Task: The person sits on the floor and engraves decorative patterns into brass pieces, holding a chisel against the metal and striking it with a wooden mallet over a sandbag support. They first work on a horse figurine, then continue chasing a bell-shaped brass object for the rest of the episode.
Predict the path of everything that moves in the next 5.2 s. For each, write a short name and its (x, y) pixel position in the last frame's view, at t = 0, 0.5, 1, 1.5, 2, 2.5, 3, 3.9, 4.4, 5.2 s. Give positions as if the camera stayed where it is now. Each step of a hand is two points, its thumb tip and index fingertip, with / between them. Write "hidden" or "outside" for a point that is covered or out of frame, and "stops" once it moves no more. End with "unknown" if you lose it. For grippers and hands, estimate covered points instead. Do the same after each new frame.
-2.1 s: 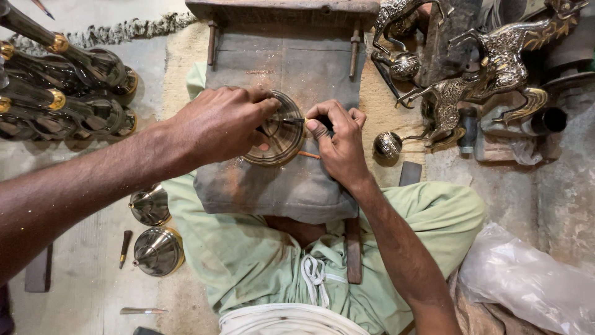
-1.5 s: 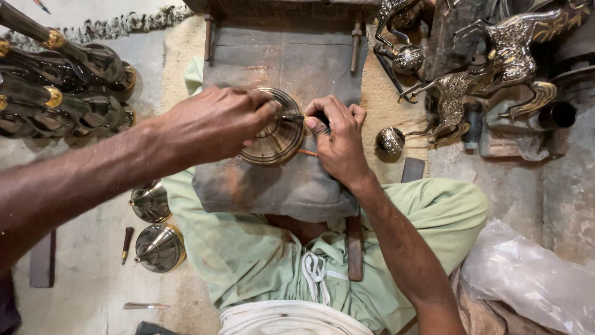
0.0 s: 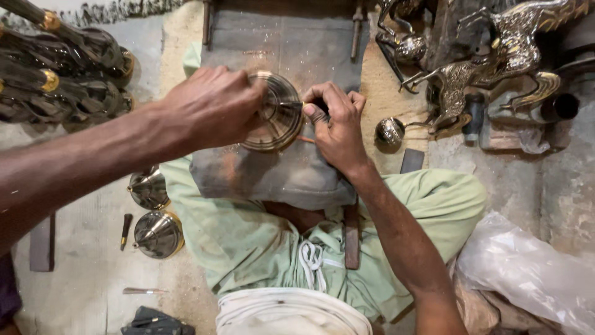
left hand: (262, 115)/(258, 102) (249, 126)/(271, 90) (247, 119)/(277, 89) (259, 111)/(259, 91) (269, 116)/(274, 98) (265, 106)/(252, 102) (278, 118)/(245, 97) (270, 115)/(251, 106) (272, 116)/(252, 100) (268, 119)/(252, 102)

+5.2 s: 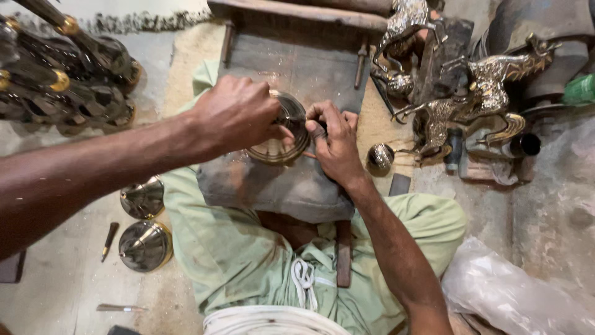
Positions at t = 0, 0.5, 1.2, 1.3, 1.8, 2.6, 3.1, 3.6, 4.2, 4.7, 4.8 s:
conical brass piece: (277, 128) (278, 129) (276, 128) (277, 130) (279, 131) (280, 128) (260, 113) (131, 141) (151, 137) stops
small dark-handled engraving chisel: (307, 119) (307, 120) (307, 120) (307, 122) (307, 123) (341, 118) stops
left hand: (271, 138)/(257, 121) (262, 125)/(277, 115) (287, 138)/(276, 113) (287, 137)/(292, 114) (287, 142)/(264, 121) (293, 143)/(263, 108) (270, 127)/(237, 77) (136, 130)/(111, 114) (156, 155)/(111, 155) (153, 178)/(138, 166) (141, 175)/(128, 167)
right hand: (307, 123)/(309, 116) (306, 122)/(308, 116) (307, 122)/(309, 115) (306, 123)/(309, 117) (308, 124)/(310, 118) (340, 117)/(335, 109) (340, 119)/(336, 112) (336, 118)/(333, 113) stops

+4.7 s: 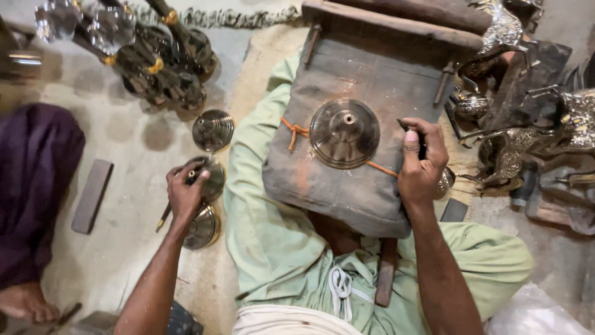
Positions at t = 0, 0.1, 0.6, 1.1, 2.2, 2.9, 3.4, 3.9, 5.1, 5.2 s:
conical brass piece: (204, 180) (202, 177) (368, 137) (370, 132) (369, 131) (361, 125) (354, 127) stops
small dark-handled engraving chisel: (411, 131) (411, 131) (419, 141) (394, 149) (391, 147) (385, 142) stops
left hand: (212, 162)/(200, 149) (202, 157)/(193, 147) (359, 144)/(360, 124) (356, 139)/(340, 116) (326, 139)/(367, 130) (349, 146)/(362, 113) (350, 148)/(355, 118) (346, 137)/(340, 117) (323, 138)/(360, 118) (323, 137)/(362, 117)
right hand: (410, 131)/(406, 124) (408, 131)/(407, 123) (411, 137)/(415, 130) (387, 149)/(393, 140) (384, 150)/(391, 142) (379, 145)/(384, 136) stops

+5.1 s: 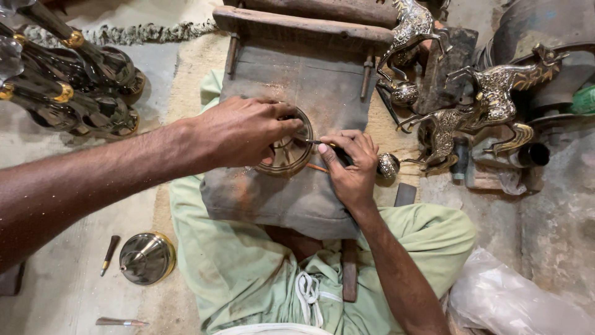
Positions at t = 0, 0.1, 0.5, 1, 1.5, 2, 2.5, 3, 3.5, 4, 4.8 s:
left hand: (264, 152)/(298, 126) (264, 151)/(300, 125) (264, 151)/(302, 124) (270, 147)/(269, 126) (272, 147)/(302, 130) (282, 145)/(307, 125) (280, 146)/(287, 119) (293, 154)/(276, 120) (281, 158)/(296, 122) (266, 153)/(299, 127) (266, 157)/(297, 127)

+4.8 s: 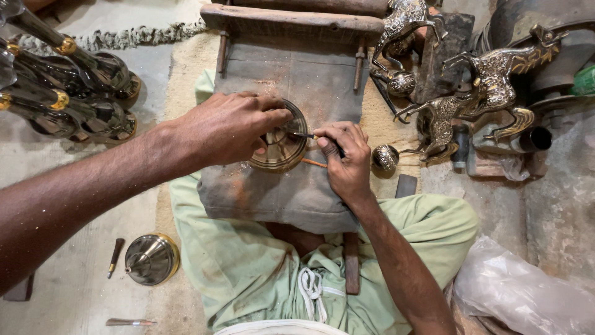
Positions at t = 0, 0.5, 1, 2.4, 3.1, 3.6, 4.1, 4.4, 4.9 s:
left hand: (259, 148)/(288, 117) (264, 135)/(263, 125) (262, 137)/(295, 123) (292, 144)/(266, 118) (264, 148)/(291, 116) (283, 139)/(260, 129) (266, 133)/(290, 118) (294, 138)/(258, 124) (291, 138)/(263, 128)

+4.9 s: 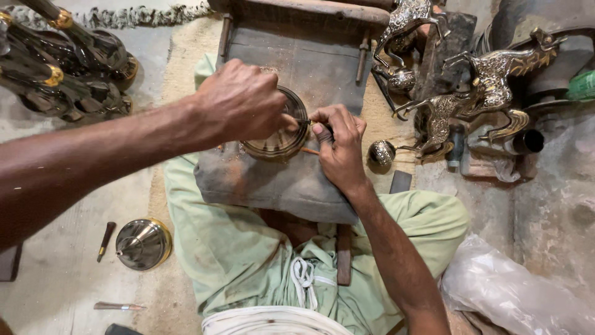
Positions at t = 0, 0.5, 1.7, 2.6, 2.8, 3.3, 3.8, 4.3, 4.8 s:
left hand: (283, 127)/(255, 115) (280, 129)/(252, 115) (285, 134)/(251, 110) (281, 133)/(252, 116) (281, 121)/(285, 103) (273, 117)/(280, 106) (260, 133)/(285, 106) (251, 129)/(291, 112) (278, 127)/(258, 117)

